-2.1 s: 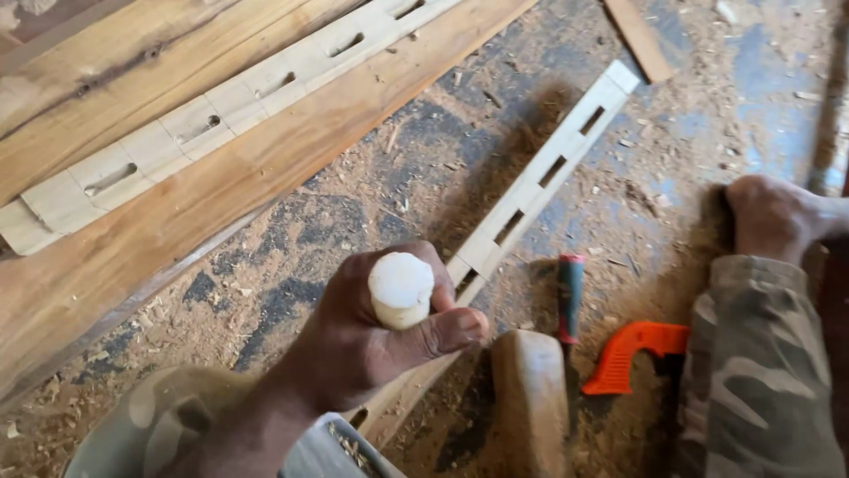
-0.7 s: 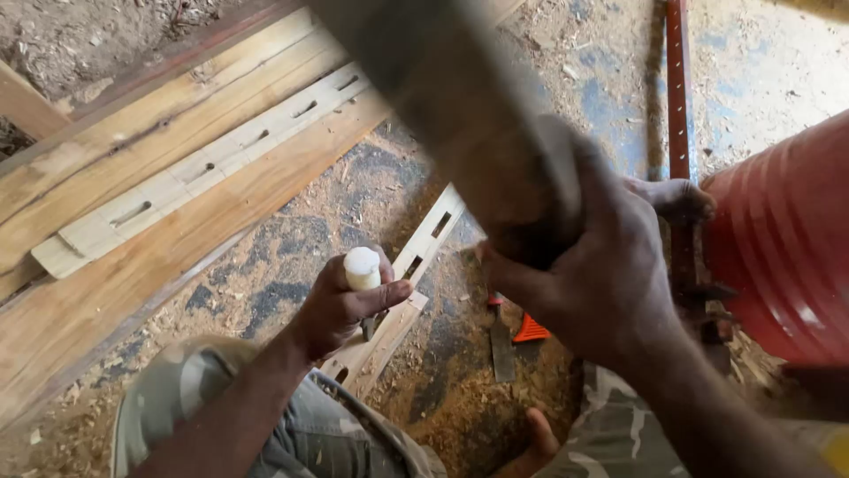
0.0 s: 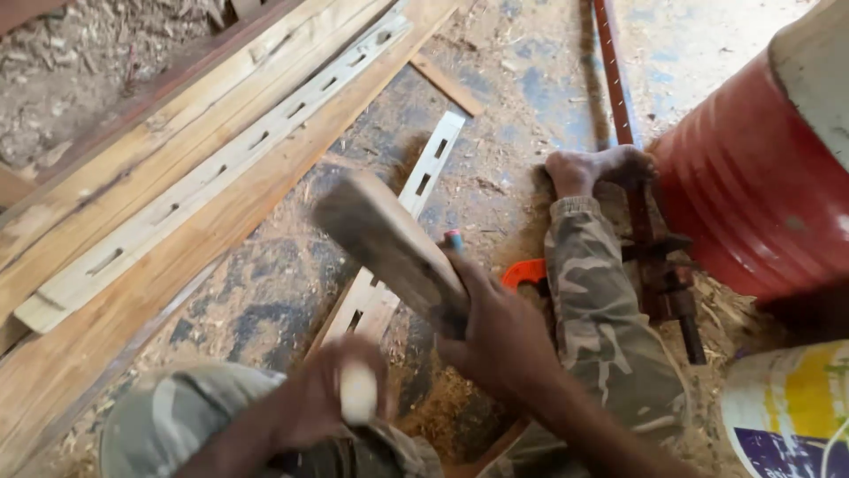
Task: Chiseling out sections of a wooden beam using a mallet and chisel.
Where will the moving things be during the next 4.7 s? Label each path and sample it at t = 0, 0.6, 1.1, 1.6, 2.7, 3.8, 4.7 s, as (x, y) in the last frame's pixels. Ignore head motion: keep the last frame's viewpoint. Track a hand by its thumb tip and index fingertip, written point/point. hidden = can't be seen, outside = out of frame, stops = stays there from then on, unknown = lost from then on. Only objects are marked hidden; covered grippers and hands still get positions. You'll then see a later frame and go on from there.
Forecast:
white-handled chisel: (358, 390) (315, 329) (366, 338) (360, 328) hidden (371, 252) (333, 298)
wooden mallet: (418, 279) (448, 348) (433, 337) (433, 337) (354, 363) (472, 396) (476, 279)
left hand: (390, 382)/(372, 372) (358, 337)/(370, 291) (399, 372)/(394, 388) (400, 363)/(392, 377) (389, 346)/(383, 339) (402, 249)/(397, 234) (369, 300)/(365, 297)
right hand: (441, 341)/(448, 251) (418, 381)/(442, 328) (371, 341)/(367, 323) (370, 336)/(364, 326) (432, 344)/(397, 299) (470, 454)/(486, 413) (460, 356)/(509, 279)

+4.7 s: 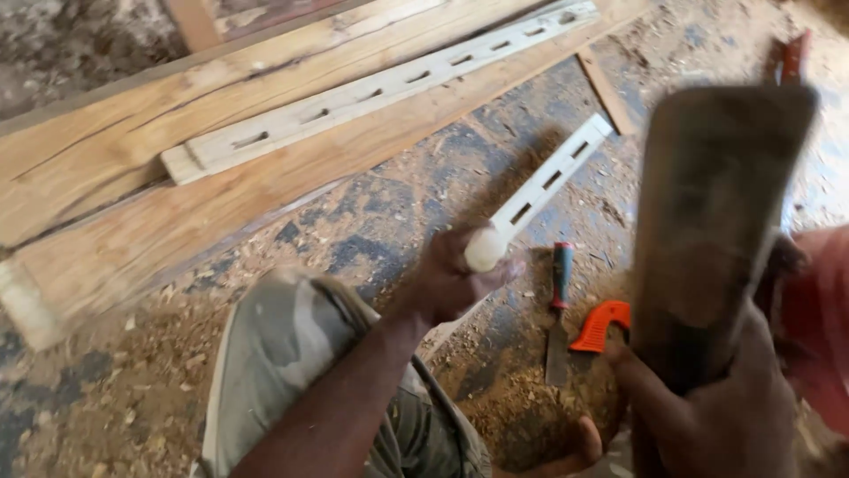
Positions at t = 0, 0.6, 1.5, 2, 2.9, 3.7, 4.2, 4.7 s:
white-handled chisel: (480, 254) (513, 222) (513, 224) (483, 228) (528, 220) (532, 237) (514, 243) (517, 230)
wooden mallet: (703, 285) (709, 330) hidden hidden (564, 347) (541, 386) (671, 186) (738, 206)
left hand: (520, 268)/(511, 264) (542, 241)/(535, 227) (547, 225)/(532, 203) (522, 268)/(503, 261) (555, 224)/(545, 182) (558, 252)/(541, 236) (540, 255)/(520, 229) (522, 253)/(507, 229)
right hand: (614, 353)/(689, 295) (638, 391)/(679, 324) unknown

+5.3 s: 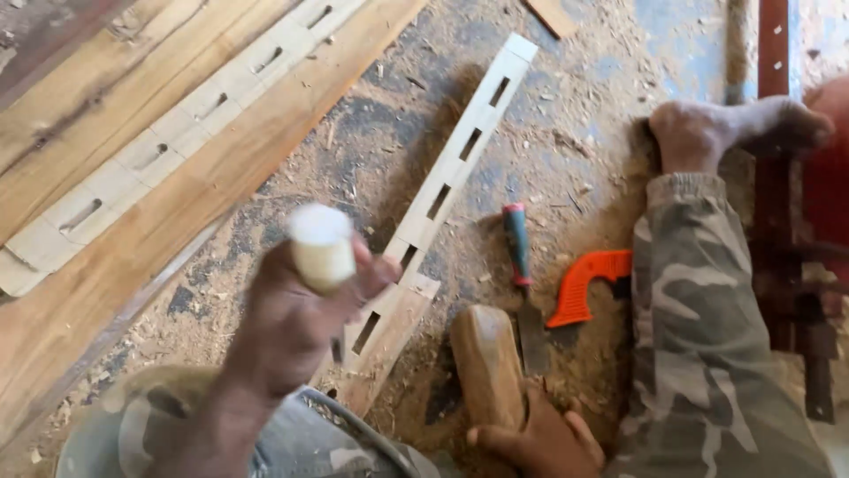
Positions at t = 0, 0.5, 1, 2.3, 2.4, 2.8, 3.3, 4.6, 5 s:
white-handled chisel: (324, 260) (333, 235) (376, 294) (424, 235) (452, 229) (445, 232) (435, 222) (448, 216) (446, 220)
wooden mallet: (494, 385) (399, 338) (475, 349) (477, 388) (477, 388) (477, 388) (477, 388) (572, 241) (585, 251)
left hand: (380, 256)/(366, 255) (379, 247)/(381, 244) (421, 320)/(404, 315) (469, 265)/(454, 260) (473, 255)/(464, 240) (461, 254)/(464, 213) (465, 241)/(461, 218) (466, 244)/(452, 243) (456, 244)/(445, 244)

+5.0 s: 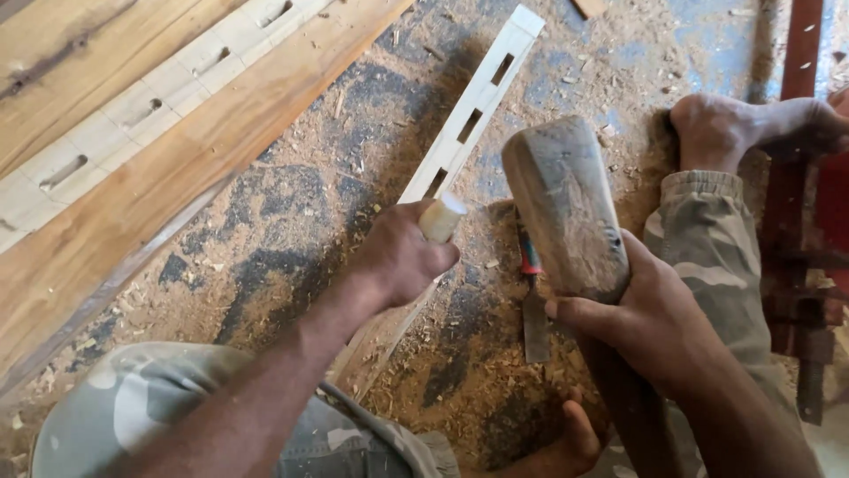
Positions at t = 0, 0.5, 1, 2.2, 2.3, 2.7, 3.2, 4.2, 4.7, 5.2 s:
white-handled chisel: (439, 220) (410, 176) (399, 168) (362, 296) (367, 304) (355, 286) (339, 262) (424, 407) (317, 248) (395, 338)
wooden mallet: (584, 259) (553, 328) (489, 343) (615, 320) (438, 388) (297, 390) (520, 314) (413, 331) (494, 384) (663, 332)
left hand: (449, 245)/(437, 245) (441, 213)/(428, 207) (450, 211)/(443, 159) (408, 322)/(394, 320) (413, 329)/(398, 328) (431, 345)/(432, 304) (404, 291)/(382, 292) (437, 421)/(456, 353) (365, 240)/(363, 247) (442, 385)/(417, 364)
right hand: (552, 307)/(578, 251) (532, 378)/(558, 329) (490, 369)/(522, 317) (558, 428)/(626, 307) (489, 432)/(583, 248) (417, 420)/(412, 224) (526, 388)/(600, 253) (459, 396)/(495, 238) (492, 440)/(499, 403) (529, 421)/(609, 306)

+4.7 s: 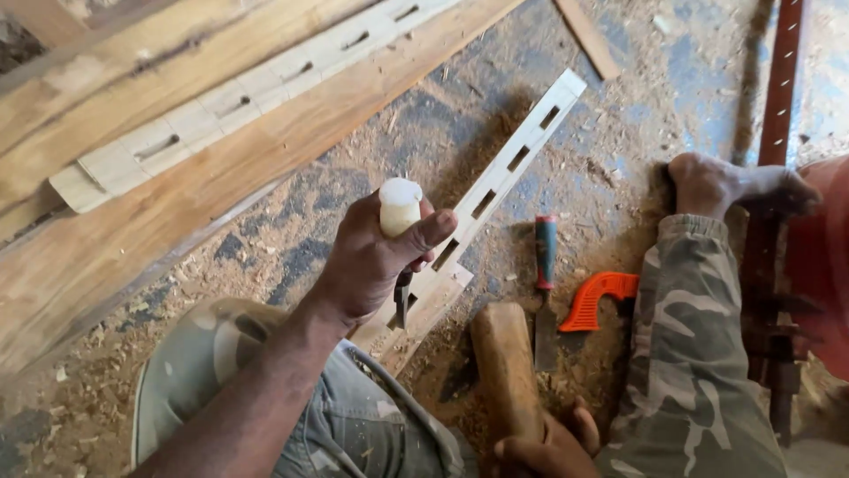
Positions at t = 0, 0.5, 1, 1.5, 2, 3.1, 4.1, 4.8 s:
white-handled chisel: (401, 232) (453, 321) (444, 271) (480, 279) (496, 227) (471, 195) (505, 324) (489, 330)
wooden mallet: (511, 388) (720, 294) (540, 407) (510, 396) (525, 384) (525, 384) hidden (468, 361)
left hand: (449, 228)/(434, 237) (495, 363)/(468, 347) (474, 314)/(464, 307) (512, 310)/(495, 296) (525, 272)/(519, 250) (501, 219)/(480, 198) (508, 377)/(522, 358) (477, 385)/(501, 364)
right hand: (505, 443)/(507, 412) (577, 393)/(646, 301) (517, 463)/(521, 408) (502, 465)/(498, 410) (646, 135)/(612, 123) (544, 259)/(524, 261) unknown

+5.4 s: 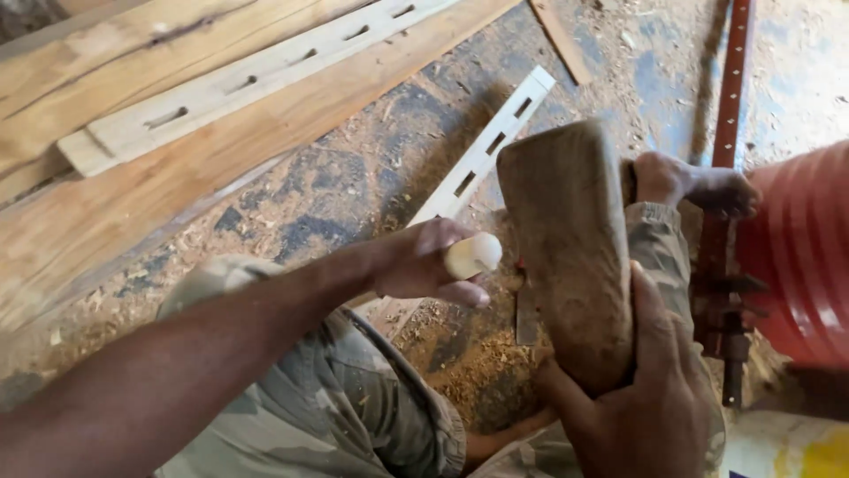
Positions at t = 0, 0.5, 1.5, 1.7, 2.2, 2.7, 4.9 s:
white-handled chisel: (468, 258) (447, 281) (429, 260) (344, 360) (450, 227) (466, 239) (563, 298)
wooden mallet: (580, 285) (525, 281) (561, 229) (505, 307) (467, 366) (461, 363) (461, 363)
left hand: (481, 299)/(472, 281) (460, 328)/(474, 296) (450, 304)/(436, 285) (387, 382)/(391, 358) (483, 269)/(467, 258) (480, 262)/(472, 248) (30, 421)/(11, 306)
right hand: (547, 358)/(644, 267) (531, 363)/(606, 277) (558, 308)/(658, 241) (511, 376)/(544, 274) (459, 424)/(481, 373) unknown

